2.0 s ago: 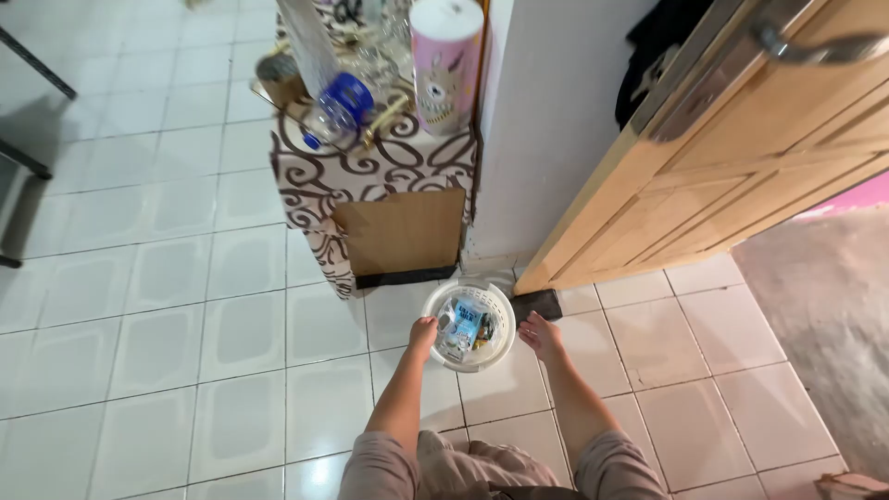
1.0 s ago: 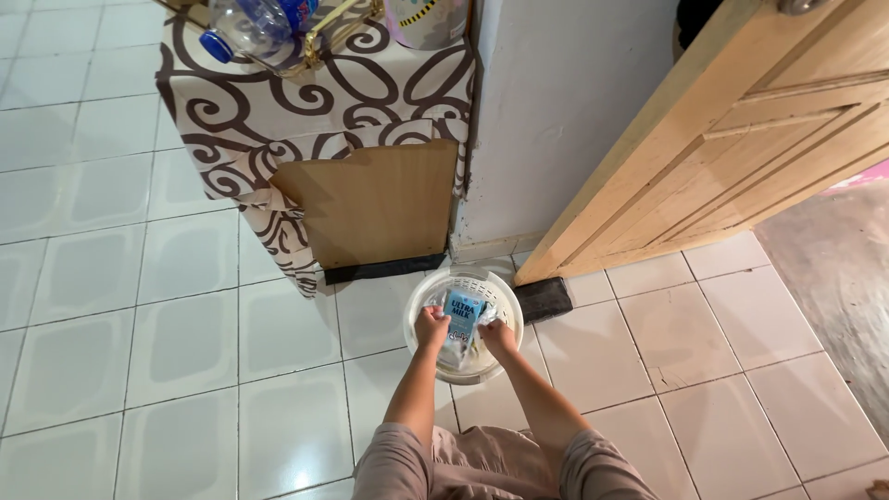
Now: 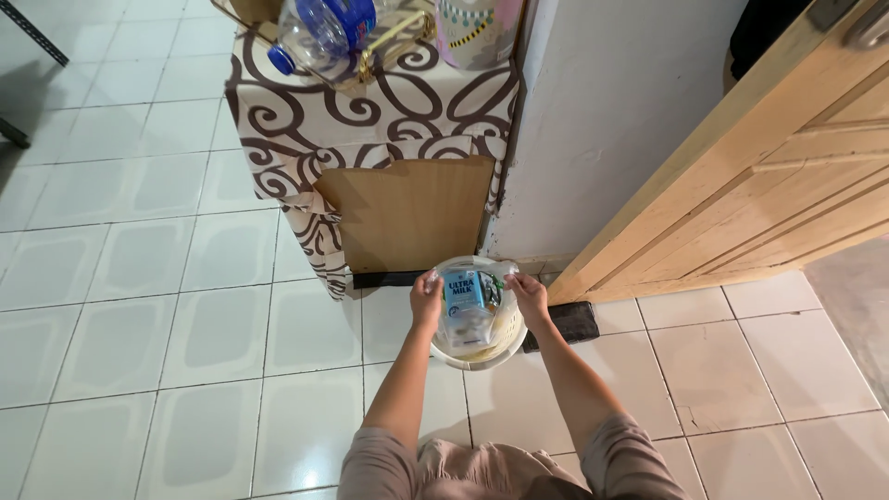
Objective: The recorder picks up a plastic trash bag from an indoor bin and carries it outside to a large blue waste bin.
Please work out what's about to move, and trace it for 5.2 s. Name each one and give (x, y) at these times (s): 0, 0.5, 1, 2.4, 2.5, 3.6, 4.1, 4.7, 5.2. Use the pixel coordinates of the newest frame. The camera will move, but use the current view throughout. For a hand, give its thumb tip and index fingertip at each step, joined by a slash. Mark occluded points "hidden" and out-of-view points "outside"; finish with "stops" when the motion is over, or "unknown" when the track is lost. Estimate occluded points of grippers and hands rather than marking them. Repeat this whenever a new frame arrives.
clear plastic trash bag: (469, 308) (482, 307) (574, 377) outside outside outside outside outside outside
left hand: (441, 277)/(435, 270) (441, 276)/(435, 257) (579, 245)/(580, 252) outside outside outside outside outside outside
right hand: (508, 276)/(505, 277) (515, 277)/(518, 263) (550, 288)/(544, 193) outside outside outside outside outside outside

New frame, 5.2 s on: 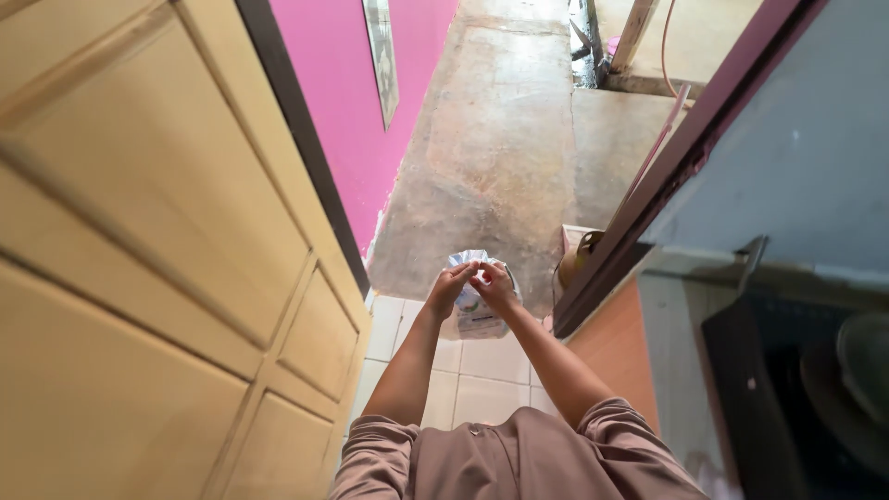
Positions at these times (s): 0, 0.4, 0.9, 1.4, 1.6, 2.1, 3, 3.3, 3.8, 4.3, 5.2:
clear plastic trash bag: (478, 297) (501, 223) (503, 165) (509, 114) (513, 103) (524, 64) (532, 13) outside outside outside outside
left hand: (474, 265)/(482, 265) (503, 205)/(507, 201) (514, 144)/(509, 146) (517, 95)/(517, 100) (523, 84)/(523, 89) (526, 49)/(528, 52) outside/(534, 1) outside outside outside outside
right hand: (469, 277)/(474, 266) (496, 214)/(495, 202) (509, 150)/(511, 145) (516, 106)/(517, 101) (521, 95)/(524, 91) (526, 61)/(527, 54) (537, 5)/(536, 5) outside outside outside outside

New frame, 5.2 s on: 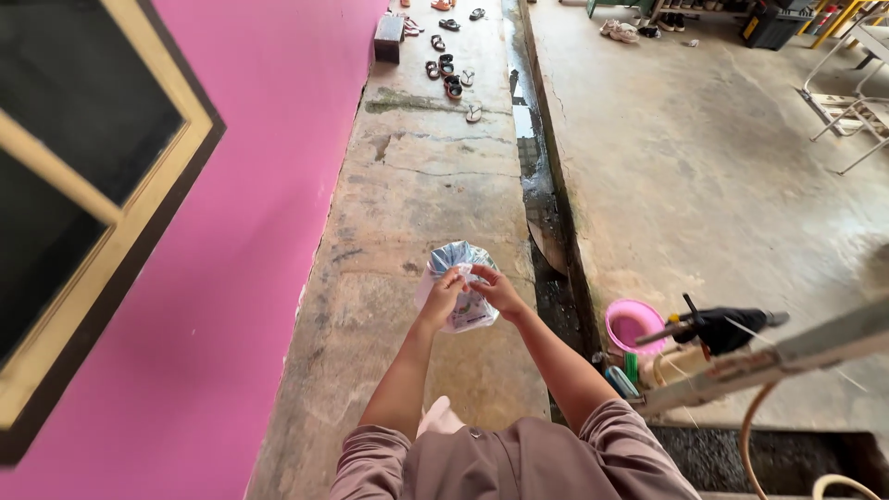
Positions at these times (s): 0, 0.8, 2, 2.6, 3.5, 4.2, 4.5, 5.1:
clear plastic trash bag: (458, 287) (456, 165) (509, 72) (531, 62) (509, 10) outside outside outside
left hand: (463, 279)/(466, 269) (465, 156)/(472, 151) (424, 61)/(423, 63) (450, 31)/(449, 33) (450, 7)/(449, 10) outside outside outside
right hand: (470, 282)/(466, 269) (462, 164)/(462, 154) (513, 66)/(515, 67) (533, 51)/(539, 51) outside/(514, 1) outside outside outside

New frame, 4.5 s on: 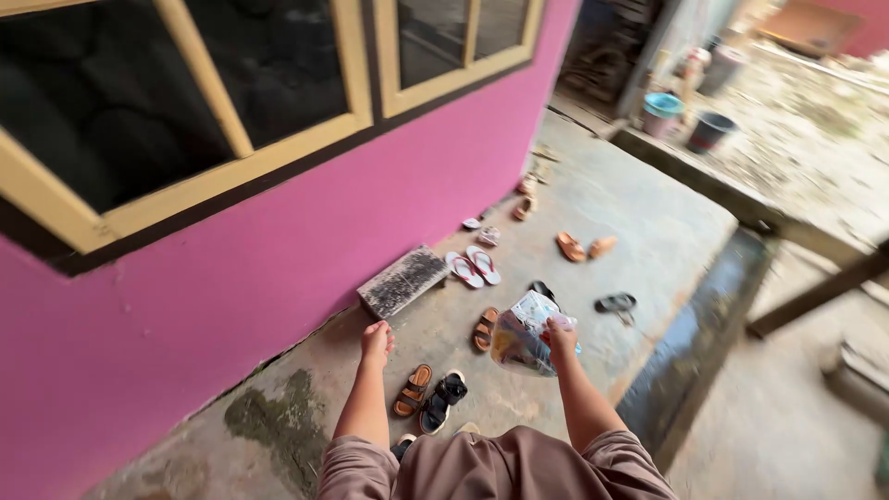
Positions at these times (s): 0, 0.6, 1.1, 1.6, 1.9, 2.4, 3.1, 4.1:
clear plastic trash bag: (529, 335) (478, 318) (439, 336) (413, 375) (408, 380) (422, 365) (532, 335) (684, 287)
left hand: (386, 319)/(386, 318) (348, 363)/(347, 362) (296, 428)/(295, 424) (235, 480)/(237, 473) (234, 480)/(236, 473) (276, 398)/(277, 395) (420, 292)/(419, 292) (557, 220)/(556, 224)
right hand: (548, 317)/(549, 318) (491, 296)/(492, 295) (450, 312)/(451, 311) (427, 348)/(429, 345) (421, 351)/(421, 350) (441, 342)/(443, 340) (552, 320)/(553, 322) (706, 281)/(708, 285)

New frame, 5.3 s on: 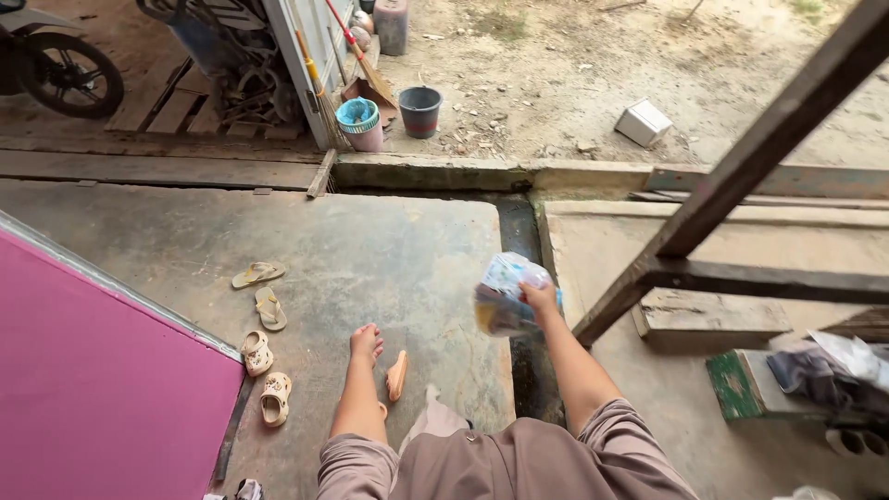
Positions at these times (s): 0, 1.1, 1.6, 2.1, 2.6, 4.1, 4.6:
clear plastic trash bag: (511, 296) (451, 172) (360, 110) (262, 108) (244, 106) (80, 85) outside
left hand: (376, 322)/(375, 321) (318, 175)/(318, 178) (283, 157)/(282, 161) (193, 175)/(195, 181) (105, 130)/(109, 137) outside outside
right hand: (519, 281)/(522, 280) (445, 155)/(450, 154) (355, 97)/(357, 98) (260, 87)/(261, 88) (230, 90)/(235, 91) (65, 68)/(69, 69) outside

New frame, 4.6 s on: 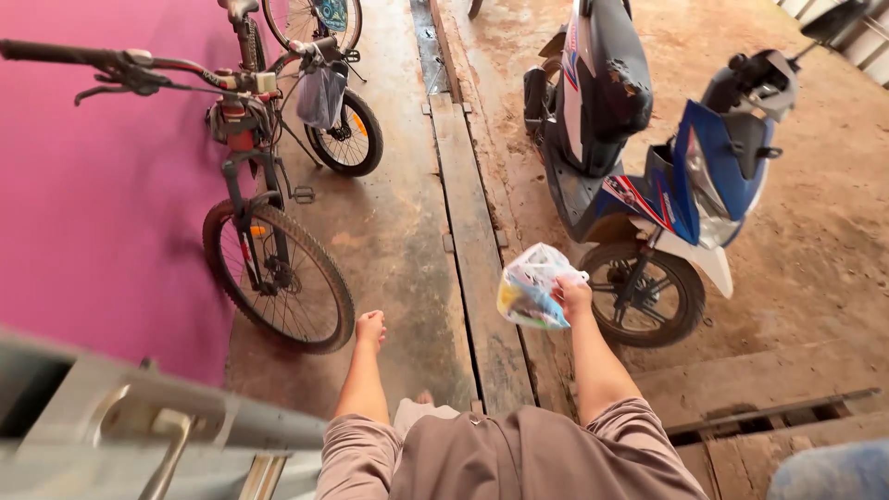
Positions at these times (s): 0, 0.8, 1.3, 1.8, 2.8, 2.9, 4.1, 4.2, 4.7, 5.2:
clear plastic trash bag: (538, 289) (507, 210) (497, 145) (455, 48) outside outside outside outside outside outside
left hand: (383, 309)/(383, 308) (391, 143)/(392, 146) (395, 104)/(396, 106) (394, 62)/(395, 67) outside outside outside outside outside outside
right hand: (557, 277)/(560, 274) (520, 192)/(523, 194) (503, 128)/(506, 131) (465, 32)/(466, 34) outside outside outside outside outside outside

